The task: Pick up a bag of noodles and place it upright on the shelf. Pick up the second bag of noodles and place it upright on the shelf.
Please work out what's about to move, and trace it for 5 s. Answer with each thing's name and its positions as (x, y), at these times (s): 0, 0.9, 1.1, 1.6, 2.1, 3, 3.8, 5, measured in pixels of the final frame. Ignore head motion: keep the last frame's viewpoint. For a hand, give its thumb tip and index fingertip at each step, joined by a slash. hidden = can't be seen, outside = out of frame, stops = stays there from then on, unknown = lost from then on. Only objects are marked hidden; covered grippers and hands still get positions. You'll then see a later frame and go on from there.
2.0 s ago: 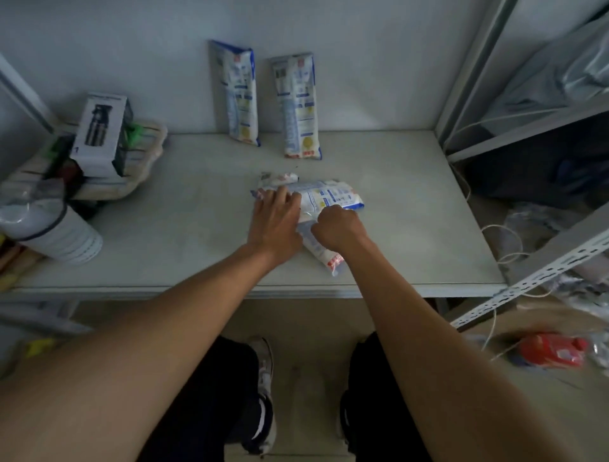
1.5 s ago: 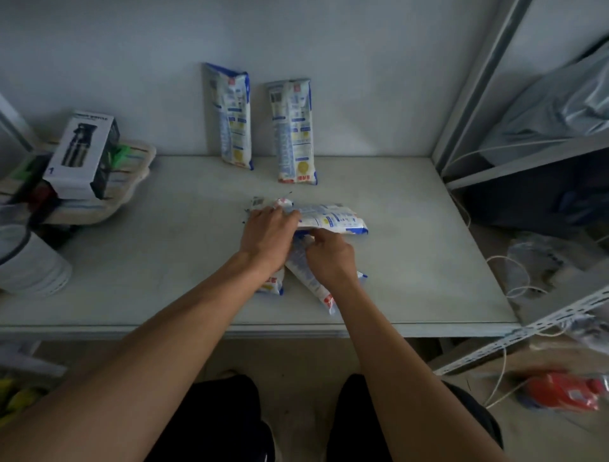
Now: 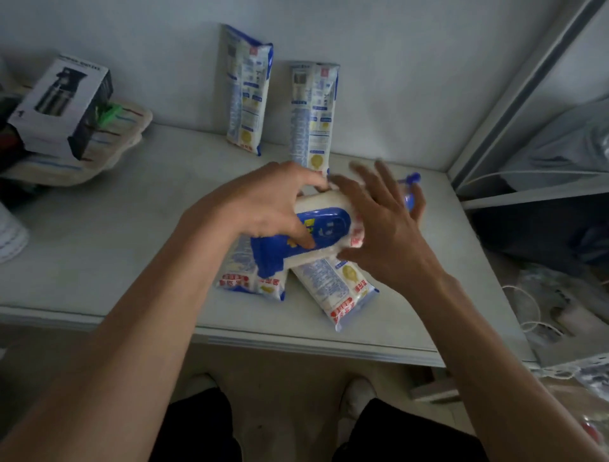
blue and white noodle bag: (333, 227) (365, 177) (366, 184) (374, 189) (380, 146) (377, 129) (379, 123) (379, 123)
blue and white noodle bag: (322, 272) (322, 272) (322, 272) (322, 272) (322, 272) (322, 272) (322, 272) (309, 262)
left hand: (317, 252)/(332, 200) (370, 227)/(359, 201) (370, 230)/(359, 205) (363, 227)/(359, 208) (360, 173)/(359, 151) (359, 178)/(355, 153) (359, 174)/(353, 171) (298, 249)/(293, 251)
right hand: (335, 254)/(339, 180) (352, 192)/(369, 183) (355, 213)/(366, 189) (372, 233)/(371, 211) (364, 182)/(374, 172) (367, 161)/(375, 164) (371, 181)/(380, 173) (321, 263)/(327, 266)

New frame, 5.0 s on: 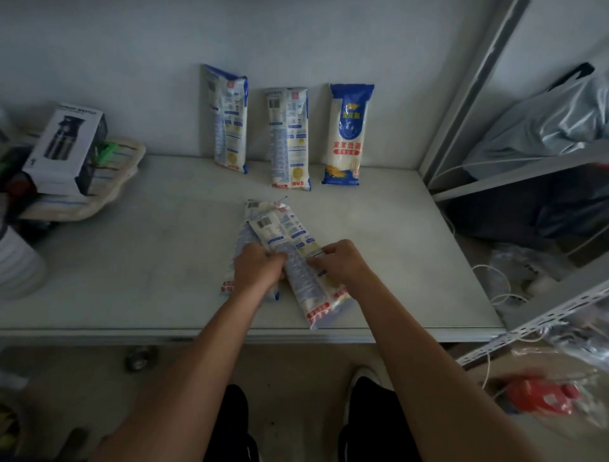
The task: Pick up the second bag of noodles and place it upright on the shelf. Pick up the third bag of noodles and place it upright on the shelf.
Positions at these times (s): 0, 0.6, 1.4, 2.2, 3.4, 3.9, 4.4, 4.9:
blue and white noodle bag: (298, 264) (305, 199) (323, 221) (377, 183) (403, 133) (398, 135) (399, 141) (399, 141)
left hand: (285, 253)/(282, 255) (283, 208)/(300, 212) (319, 246)/(309, 222) (360, 218)/(352, 197) (383, 202)/(386, 174) (382, 204)/(386, 180) (327, 216)/(325, 193) (267, 258)/(238, 249)
right hand: (308, 262)/(314, 265) (328, 226)/(332, 205) (315, 244)/(324, 226) (370, 196)/(378, 188) (399, 151)/(397, 153) (392, 174)/(394, 176) (363, 192)/(364, 194) (278, 257)/(286, 253)

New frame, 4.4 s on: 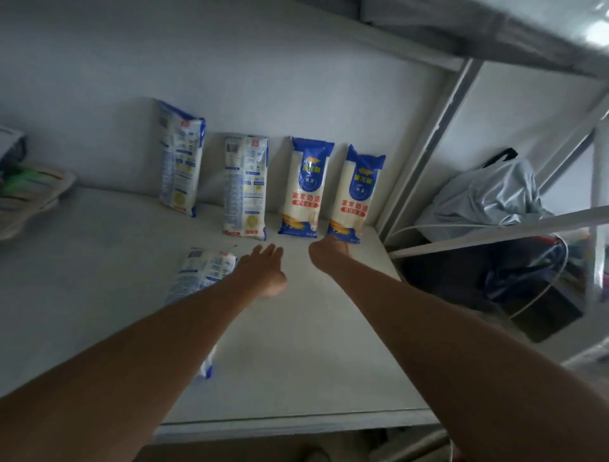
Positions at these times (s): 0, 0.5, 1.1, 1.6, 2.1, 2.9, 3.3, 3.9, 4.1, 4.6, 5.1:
blue and white noodle bag: (195, 291) (195, 306) (175, 302) (174, 278) (175, 281) (136, 265) (134, 211) (107, 173) (110, 168) (115, 156) (108, 154)
left hand: (280, 271)/(279, 244) (202, 322)/(167, 307) (160, 317)/(144, 317) (133, 278)/(155, 272) (175, 284)/(181, 271) (140, 292)/(135, 275) (123, 261)/(118, 239) (101, 217)/(95, 197) (104, 211)/(95, 190) (111, 193)/(104, 178) (124, 214)/(128, 190)
right hand: (320, 247)/(321, 248) (216, 319)/(228, 313) (227, 309)/(210, 304) (199, 294)/(203, 275) (194, 278)/(205, 282) (153, 306)/(158, 280) (136, 250)/(149, 234) (112, 206)/(122, 195) (115, 200)/(122, 191) (117, 183)/(128, 174) (140, 186)/(143, 185)

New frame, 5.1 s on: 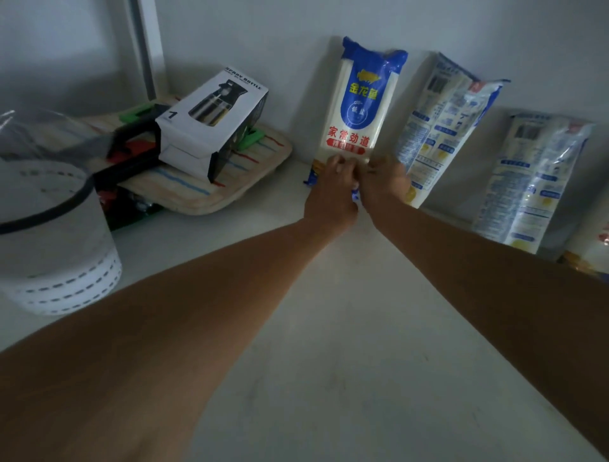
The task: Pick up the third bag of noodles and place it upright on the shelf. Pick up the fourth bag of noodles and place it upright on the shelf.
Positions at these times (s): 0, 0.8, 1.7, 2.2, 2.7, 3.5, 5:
blue and white noodle bag: (442, 131) (429, 140) (456, 182) (456, 141) (441, 141) (451, 139) (451, 139)
blue and white noodle bag: (531, 186) (531, 186) (531, 186) (531, 186) (531, 186) (524, 196) (532, 203)
left hand: (346, 199)/(357, 170) (388, 159)/(399, 177) (415, 250)/(396, 214) (434, 190)/(427, 163) (406, 218)/(405, 185) (453, 257)/(443, 233) (519, 245)/(497, 228)
right hand: (366, 167)/(366, 167) (411, 185)/(424, 175) (410, 240)/(412, 246) (414, 197)/(421, 198) (426, 193)/(427, 200) (508, 206)/(529, 198) (552, 205)/(550, 202)

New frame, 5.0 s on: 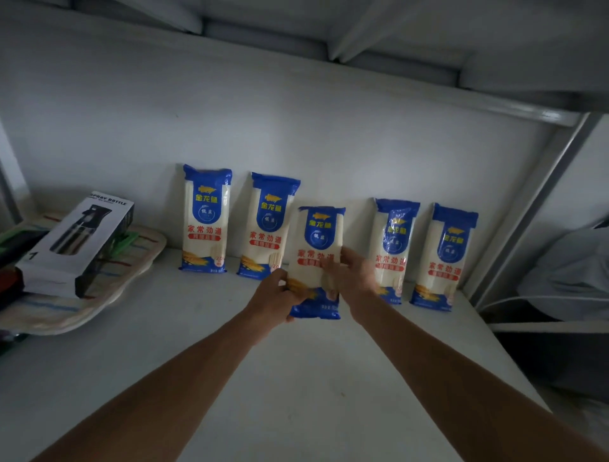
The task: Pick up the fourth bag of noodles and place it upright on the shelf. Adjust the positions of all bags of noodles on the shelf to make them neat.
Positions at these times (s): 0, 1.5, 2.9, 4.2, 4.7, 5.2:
blue and white noodle bag: (316, 262) (336, 239) (431, 292) (339, 244) (337, 239) (337, 239)
left hand: (309, 292)/(301, 282) (307, 292)/(306, 264) outside/(273, 345) (314, 306)/(310, 296) (333, 282)/(330, 273) (257, 277)/(259, 283)
right hand: (326, 261)/(327, 258) (337, 272)/(344, 260) outside/(474, 438) unknown

